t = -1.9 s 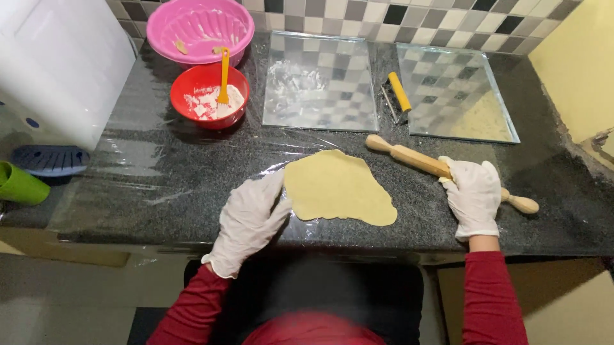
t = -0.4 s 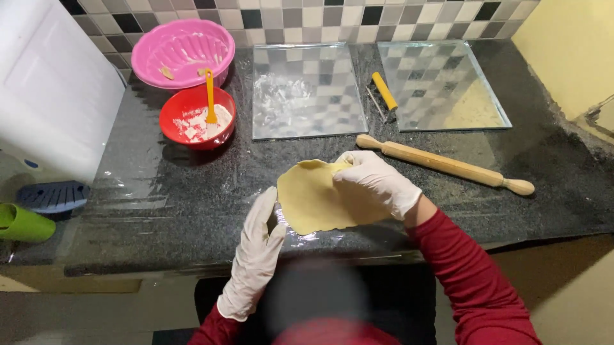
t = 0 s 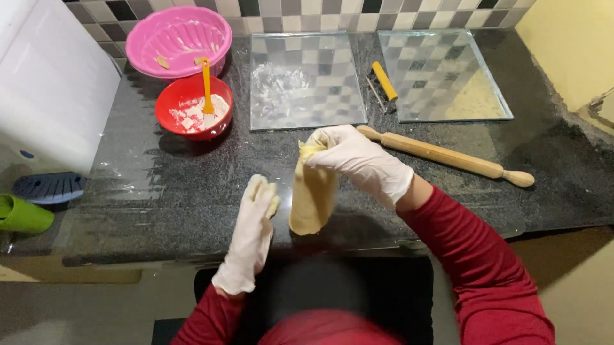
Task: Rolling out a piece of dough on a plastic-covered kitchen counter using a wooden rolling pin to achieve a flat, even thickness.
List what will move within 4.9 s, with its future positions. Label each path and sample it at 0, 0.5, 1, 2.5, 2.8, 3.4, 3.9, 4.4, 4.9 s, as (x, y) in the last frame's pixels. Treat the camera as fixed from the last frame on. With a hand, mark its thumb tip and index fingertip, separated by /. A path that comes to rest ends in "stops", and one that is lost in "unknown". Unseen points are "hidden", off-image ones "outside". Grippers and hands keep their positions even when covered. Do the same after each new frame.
flat yellow dough sheet: (313, 190) (308, 164) (307, 134) (312, 188) (315, 176) (304, 178) (319, 184) stops
wooden rolling pin: (443, 156) (443, 156) (443, 156) (443, 156) (443, 156) (443, 156) (445, 156) (356, 184) (347, 164)
left hand: (271, 182)/(255, 173) (285, 161)/(281, 154) (301, 114)/(306, 94) (278, 164)/(265, 144) (303, 198)/(289, 169) (304, 204)/(290, 169) (284, 206)/(282, 176) (337, 210)/(327, 157) (325, 172)/(316, 142)
right hand: (298, 165)/(303, 159) (330, 146)/(333, 139) (340, 117)/(337, 91) (358, 167)/(360, 148) (299, 213)/(289, 179) (305, 209)/(314, 170) (400, 157)/(406, 131) (357, 198)/(351, 177) (322, 155)/(317, 131)

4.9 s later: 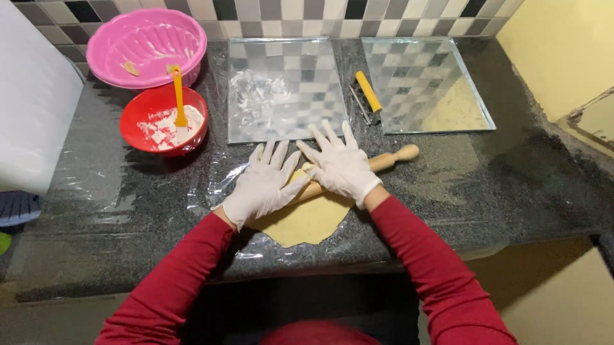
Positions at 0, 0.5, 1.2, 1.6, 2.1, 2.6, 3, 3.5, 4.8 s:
wooden rolling pin: (328, 180) (347, 199) (329, 186) (327, 187) (357, 217) (332, 187) (326, 188) (362, 218) (341, 206)
left hand: (306, 188)/(296, 154) (334, 267)/(317, 191) (323, 198)/(290, 153) (323, 212)/(297, 170) (361, 288)/(337, 216) (325, 206)/(299, 163) (308, 192)/(291, 158) (369, 276)/(347, 218) (334, 216)/(320, 186)
right hand: (302, 168)/(298, 143) (327, 227)/(328, 176) (305, 174)/(300, 149) (303, 183)/(301, 139) (372, 248)/(350, 199) (307, 174)/(306, 141) (298, 164)/(294, 129) (376, 244)/(354, 194) (341, 190)/(346, 152)

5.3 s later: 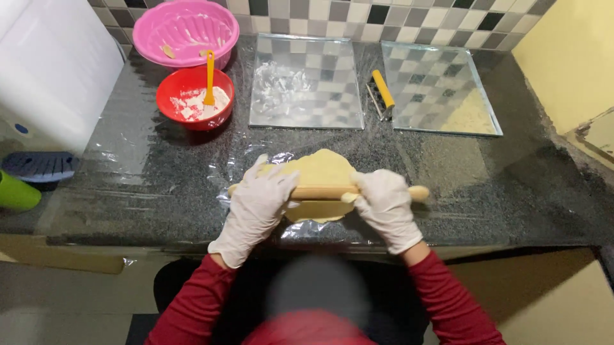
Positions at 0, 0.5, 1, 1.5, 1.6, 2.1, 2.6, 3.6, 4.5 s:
wooden rolling pin: (328, 193) (312, 182) (312, 153) (312, 191) (313, 199) (313, 194) (311, 163) (315, 203) (314, 165)
left hand: (290, 195)/(300, 170) (302, 190)/(276, 144) (281, 114)/(269, 101) (300, 212)/(281, 159) (301, 238)/(280, 180) (307, 232)/(281, 168) (305, 147)/(298, 127) (316, 249)/(294, 187) (315, 146)/(299, 114)
right hand: (353, 197)/(353, 183) (318, 188)/(322, 144) (318, 114)/(331, 91) (315, 203)/(329, 163) (314, 224)/(332, 175) (321, 212)/(331, 165) (307, 142)/(316, 119) (318, 242)/(333, 189) (310, 143)/(319, 116)

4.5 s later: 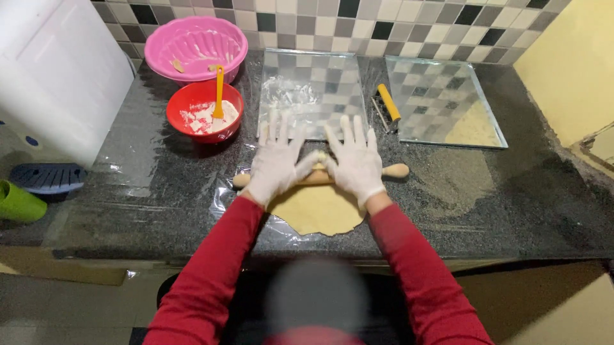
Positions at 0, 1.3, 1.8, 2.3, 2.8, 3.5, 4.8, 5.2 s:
wooden rolling pin: (321, 176) (322, 176) (320, 177) (326, 217) (327, 217) (319, 172) (322, 196) (325, 225)
left hand: (323, 158)/(307, 126) (321, 166)/(309, 128) (321, 166)/(311, 134) (326, 262)/(313, 207) (283, 232)/(265, 187) (292, 148)/(290, 131) (295, 194)/(271, 158) (295, 265)/(261, 203)
right hand: (318, 154)/(326, 128) (316, 162)/(320, 139) (313, 163)/(316, 133) (328, 274)/(339, 212) (385, 223)/(394, 182) (360, 134)/(375, 109) (363, 186)/(381, 160) (369, 257)/(394, 204)

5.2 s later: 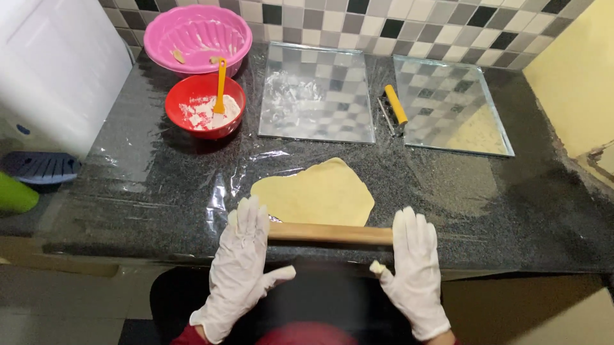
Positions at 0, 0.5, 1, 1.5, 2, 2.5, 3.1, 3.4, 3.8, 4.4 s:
wooden rolling pin: (329, 234) (326, 217) (323, 182) (322, 164) (323, 172) (334, 219) (329, 209) (325, 180) (325, 162) (325, 185)
left hand: (296, 274)/(263, 209) (296, 241)/(262, 177) (302, 171)/(293, 131) (293, 122)/(288, 114) (301, 147)/(296, 121) (305, 257)/(285, 195) (301, 237)/(291, 175) (308, 168)/(297, 134) (297, 123)/(285, 129) (305, 171)/(294, 143)
right hand: (373, 270)/(401, 215) (365, 237)/(391, 190) (360, 153)/(366, 131) (359, 122)/(378, 100) (371, 137)/(385, 116) (379, 241)/(385, 195) (367, 221)/(379, 180) (364, 150)/(369, 134) (364, 116)/(385, 94) (378, 156)/(382, 151)

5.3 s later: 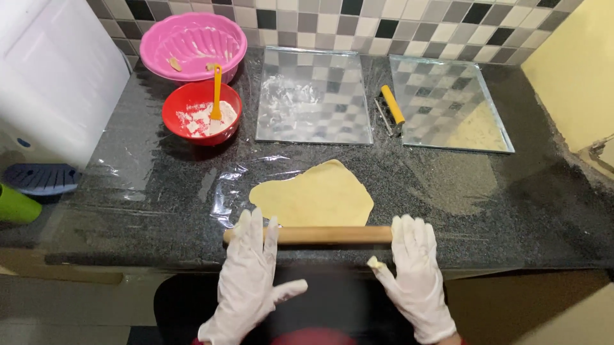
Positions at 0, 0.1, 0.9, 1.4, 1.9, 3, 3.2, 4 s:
wooden rolling pin: (327, 235) (328, 221) (320, 166) (321, 162) (325, 198) (324, 223) (324, 203) (322, 163)
left hand: (305, 285)/(274, 219) (301, 261)/(275, 197) (291, 132)/(278, 139) (292, 126)/(274, 136) (303, 204)/(254, 158) (299, 256)/(253, 200) (299, 232)/(261, 169) (295, 134)/(283, 113)
right hand: (370, 262)/(398, 219) (364, 241)/(394, 196) (360, 128)/(380, 102) (361, 118)/(387, 90) (368, 194)/(386, 159) (363, 253)/(395, 206) (366, 214)/(385, 170) (354, 126)/(370, 107)

